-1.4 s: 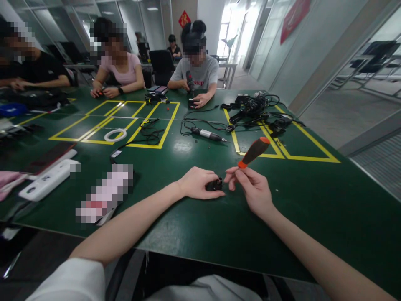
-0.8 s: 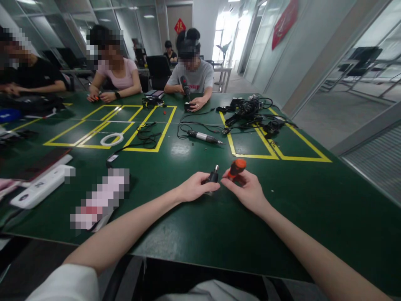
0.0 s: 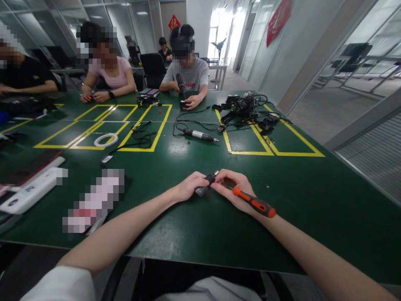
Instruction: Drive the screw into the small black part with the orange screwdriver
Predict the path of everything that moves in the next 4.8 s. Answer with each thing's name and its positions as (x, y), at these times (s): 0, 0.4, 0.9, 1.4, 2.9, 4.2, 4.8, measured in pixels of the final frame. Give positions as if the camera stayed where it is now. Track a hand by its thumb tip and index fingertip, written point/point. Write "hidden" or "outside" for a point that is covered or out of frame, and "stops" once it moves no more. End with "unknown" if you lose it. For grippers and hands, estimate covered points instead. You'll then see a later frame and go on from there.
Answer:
orange and black screwdriver: (247, 198) (245, 203) (243, 202) (249, 184) (260, 179) (257, 182) (258, 188)
small black plastic part: (206, 183) (207, 183) (211, 180) (203, 176) stops
left hand: (210, 182)/(201, 190) (211, 182)/(201, 190) (214, 181)/(206, 190) (209, 185)/(193, 183) (207, 183)/(195, 178) (208, 183)/(195, 178) (204, 182)/(208, 172)
right hand: (209, 185)/(215, 188) (212, 185)/(215, 188) (216, 181)/(218, 187) (221, 168)/(222, 174) (232, 160)/(218, 166) (225, 171)/(216, 174) (217, 182)/(217, 178)

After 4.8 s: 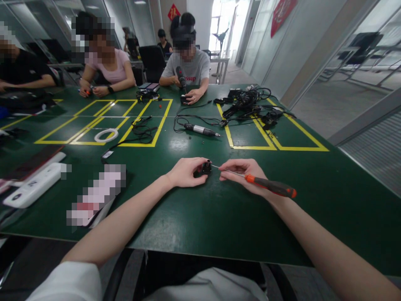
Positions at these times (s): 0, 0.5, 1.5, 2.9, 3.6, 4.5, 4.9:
orange and black screwdriver: (260, 182) (258, 139) (239, 152) (228, 155) (232, 153) (243, 158) (234, 151)
small black plastic part: (203, 169) (206, 174) (208, 175) stops
left hand: (206, 177)/(209, 167) (211, 182)/(209, 178) (214, 184)/(209, 180) stops
right hand: (219, 176)/(219, 173) (234, 154)/(231, 168) (218, 167)/(219, 176) (215, 170)/(215, 174) (219, 172)/(221, 167) (221, 166)/(227, 164) (224, 165)/(221, 165)

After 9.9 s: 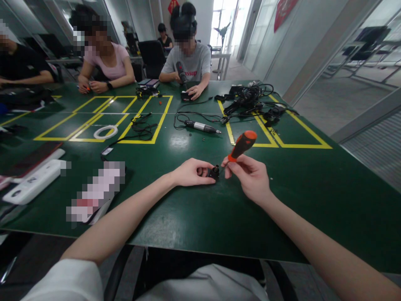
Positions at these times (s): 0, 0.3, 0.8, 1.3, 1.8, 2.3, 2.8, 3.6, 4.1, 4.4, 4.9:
left hand: (218, 184)/(213, 179) (217, 183)/(213, 179) (218, 184)/(210, 180) (218, 187)/(206, 178) (218, 187)/(204, 179) (217, 184)/(211, 178) (214, 183)/(210, 174) (215, 184)/(207, 176) stops

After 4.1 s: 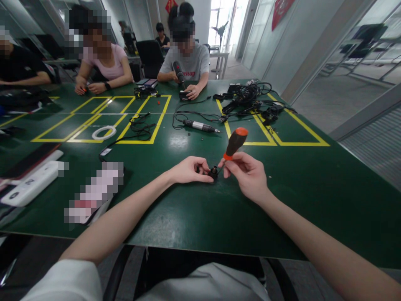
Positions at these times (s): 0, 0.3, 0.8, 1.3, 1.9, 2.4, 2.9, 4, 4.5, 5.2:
left hand: (216, 183)/(206, 175) (215, 183)/(207, 175) (216, 186)/(207, 176) (214, 183)/(210, 176) (214, 184)/(210, 177) (214, 183)/(209, 177) (214, 183)/(209, 177) (214, 183)/(209, 177) (214, 183)/(209, 177) (213, 183)/(217, 170)

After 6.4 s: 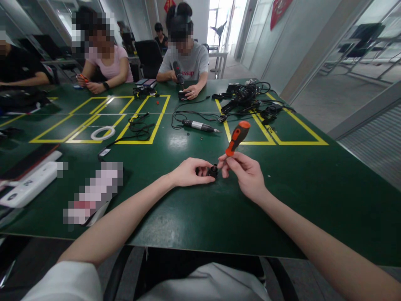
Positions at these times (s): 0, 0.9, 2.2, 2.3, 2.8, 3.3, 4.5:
orange and black screwdriver: (234, 145) (233, 149) (240, 146) (240, 149) (238, 146) (238, 146) (239, 151)

